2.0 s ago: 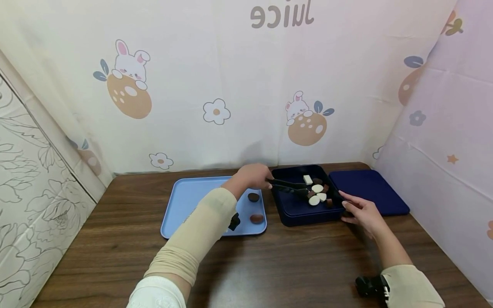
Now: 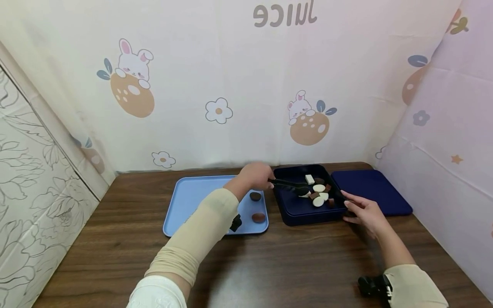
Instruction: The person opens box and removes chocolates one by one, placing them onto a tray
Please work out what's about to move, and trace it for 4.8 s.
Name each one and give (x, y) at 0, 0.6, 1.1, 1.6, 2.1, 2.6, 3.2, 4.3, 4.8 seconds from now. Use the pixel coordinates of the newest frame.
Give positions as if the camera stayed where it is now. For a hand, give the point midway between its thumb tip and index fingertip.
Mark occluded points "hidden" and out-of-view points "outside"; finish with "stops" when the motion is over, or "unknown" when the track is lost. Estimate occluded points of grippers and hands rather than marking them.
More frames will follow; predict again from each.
rectangular white chocolate: (304, 196) (304, 196) (304, 196) (304, 196) (304, 196) (305, 188) (305, 189) (307, 184) (306, 183)

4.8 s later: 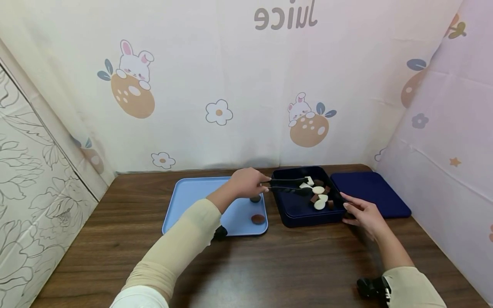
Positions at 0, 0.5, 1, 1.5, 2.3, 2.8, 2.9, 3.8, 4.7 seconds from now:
black kitchen tongs: (280, 184) (271, 184) (259, 190) (241, 192) (223, 190) (218, 191) stops
rectangular white chocolate: (305, 186) (298, 183) (287, 187) (268, 187) (249, 180) (241, 180) (240, 179) (235, 183) (233, 183)
left hand: (278, 186) (266, 188) (253, 193) (235, 197) (218, 197) (213, 198) stops

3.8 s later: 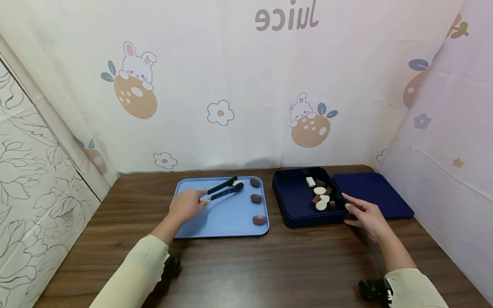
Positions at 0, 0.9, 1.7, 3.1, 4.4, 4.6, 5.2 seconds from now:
black kitchen tongs: (217, 192) (215, 190) (212, 191) (257, 199) (284, 179) (285, 179) (290, 179)
left hand: (215, 198) (213, 197) (206, 201) (251, 204) (282, 183) (283, 182) (289, 180)

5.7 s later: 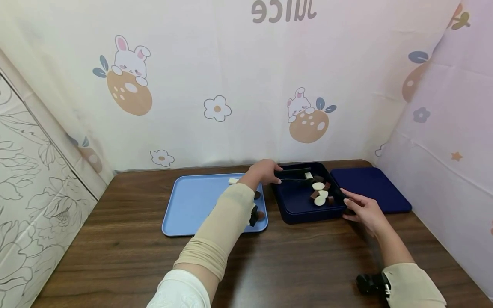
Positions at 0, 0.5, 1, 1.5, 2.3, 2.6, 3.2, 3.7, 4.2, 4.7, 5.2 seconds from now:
black kitchen tongs: (290, 175) (290, 176) (288, 176) (290, 175) (291, 177) (291, 177) (289, 177) (286, 176) (281, 177) (271, 180) (256, 184)
rectangular white chocolate: (309, 175) (309, 175) (308, 179) (309, 178) (307, 179) (307, 180) (306, 178) (307, 178) (304, 178) (298, 179) (282, 181)
left hand: (290, 177) (289, 177) (286, 177) (289, 177) (290, 179) (289, 179) (286, 178) (284, 179) (277, 180) (267, 182) (250, 186)

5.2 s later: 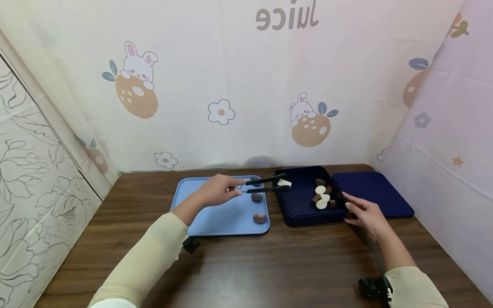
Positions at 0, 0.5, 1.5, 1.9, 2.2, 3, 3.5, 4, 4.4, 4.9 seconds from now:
black kitchen tongs: (258, 186) (239, 189) (207, 192) (200, 194) (196, 194) (194, 194) (194, 190) (204, 196) (216, 198) (231, 201)
rectangular white chocolate: (284, 183) (265, 182) (230, 180) (221, 182) (217, 182) stops
left hand: (252, 188) (234, 193) (201, 199) (195, 201) (192, 201) (190, 200) (189, 198) (201, 203) (213, 206) (228, 209)

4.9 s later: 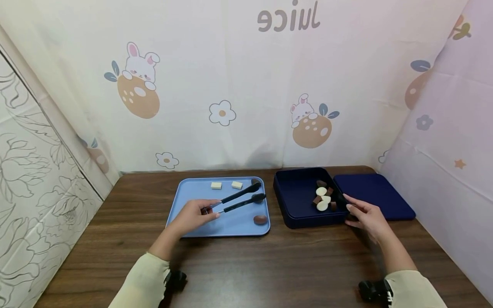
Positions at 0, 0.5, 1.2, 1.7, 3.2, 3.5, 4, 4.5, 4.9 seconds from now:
black kitchen tongs: (232, 202) (249, 203) (273, 202) (287, 196) (292, 192) stops
left hand: (228, 210) (245, 210) (268, 206) (282, 199) (291, 191) stops

